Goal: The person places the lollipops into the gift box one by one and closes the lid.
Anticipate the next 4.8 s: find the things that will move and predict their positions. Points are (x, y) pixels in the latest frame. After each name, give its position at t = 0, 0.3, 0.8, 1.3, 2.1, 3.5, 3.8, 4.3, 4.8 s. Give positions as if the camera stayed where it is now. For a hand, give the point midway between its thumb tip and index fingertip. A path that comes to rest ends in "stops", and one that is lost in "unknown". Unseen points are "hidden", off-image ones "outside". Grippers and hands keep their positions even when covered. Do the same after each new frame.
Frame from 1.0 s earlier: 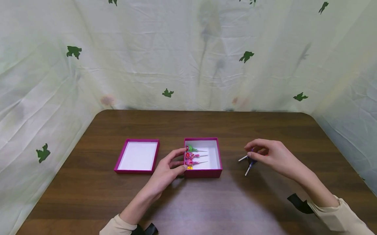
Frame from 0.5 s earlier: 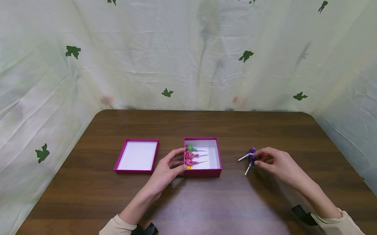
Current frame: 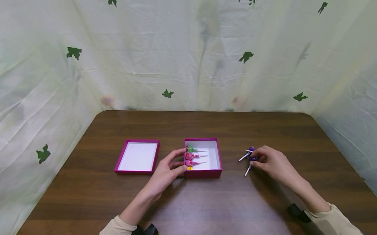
purple-wrapped lollipop: (253, 161) (253, 162) (253, 162) (250, 162) (243, 158) (222, 148) (215, 145) (205, 144) (199, 149)
right hand: (245, 161) (246, 162) (246, 164) (242, 163) (235, 159) (215, 151) (208, 146) (199, 146) (193, 151)

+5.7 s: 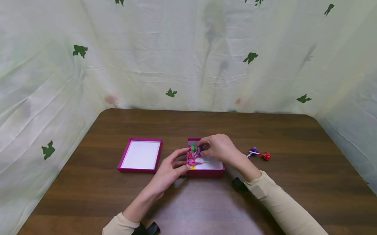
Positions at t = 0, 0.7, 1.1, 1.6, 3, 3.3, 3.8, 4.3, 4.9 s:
purple-wrapped lollipop: (253, 151) (253, 151) (253, 151) (253, 151) (253, 151) (252, 153) (250, 152) (246, 149) (240, 147)
right hand: (194, 151) (194, 152) (196, 150) (207, 146) (243, 149) (243, 151) (242, 153) (240, 150) (234, 149)

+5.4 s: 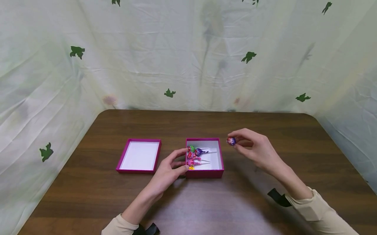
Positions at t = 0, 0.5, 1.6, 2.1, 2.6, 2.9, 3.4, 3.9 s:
purple-wrapped lollipop: (232, 141) (219, 144) (203, 156) (200, 160) stops
right hand: (226, 143) (213, 146) (197, 158) (196, 159) (196, 158) (196, 156) (210, 150) (237, 149)

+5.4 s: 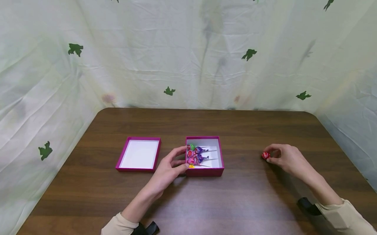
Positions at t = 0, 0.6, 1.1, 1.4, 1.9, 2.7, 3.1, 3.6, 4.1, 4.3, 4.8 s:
red-wrapped lollipop: (266, 155) (258, 150) (249, 146) (243, 144) (232, 145) (209, 154) (206, 160) (203, 163) (201, 165) stops
right hand: (260, 157) (252, 152) (243, 149) (237, 148) (225, 147) (203, 156) (201, 161) (199, 163) stops

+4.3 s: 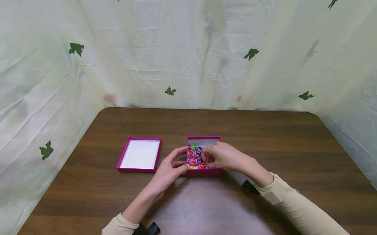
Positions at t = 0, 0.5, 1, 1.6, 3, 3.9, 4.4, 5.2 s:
magenta gift box lid with white lining: (140, 154) (140, 154) (140, 154) (140, 154) (141, 154) (135, 158) (146, 151) (184, 147)
left hand: (183, 156) (183, 157) (184, 156) (182, 154) (117, 154) (111, 158) (120, 155) (157, 147)
right hand: (201, 165) (201, 165) (198, 162) (199, 161) (149, 164) (149, 170) (163, 160) (203, 151)

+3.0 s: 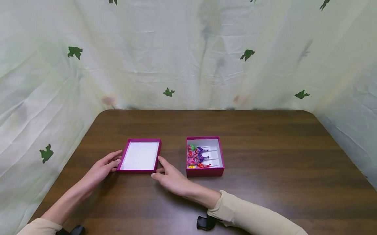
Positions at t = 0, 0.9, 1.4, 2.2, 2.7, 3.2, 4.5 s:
magenta gift box lid with white lining: (140, 155) (135, 159) (146, 151) (183, 147) (203, 144) (214, 134) (205, 149)
left hand: (116, 155) (111, 159) (120, 155) (156, 148) (178, 149) (186, 140) (182, 146)
right hand: (148, 165) (148, 170) (162, 159) (201, 150) (220, 142) (233, 133) (218, 147)

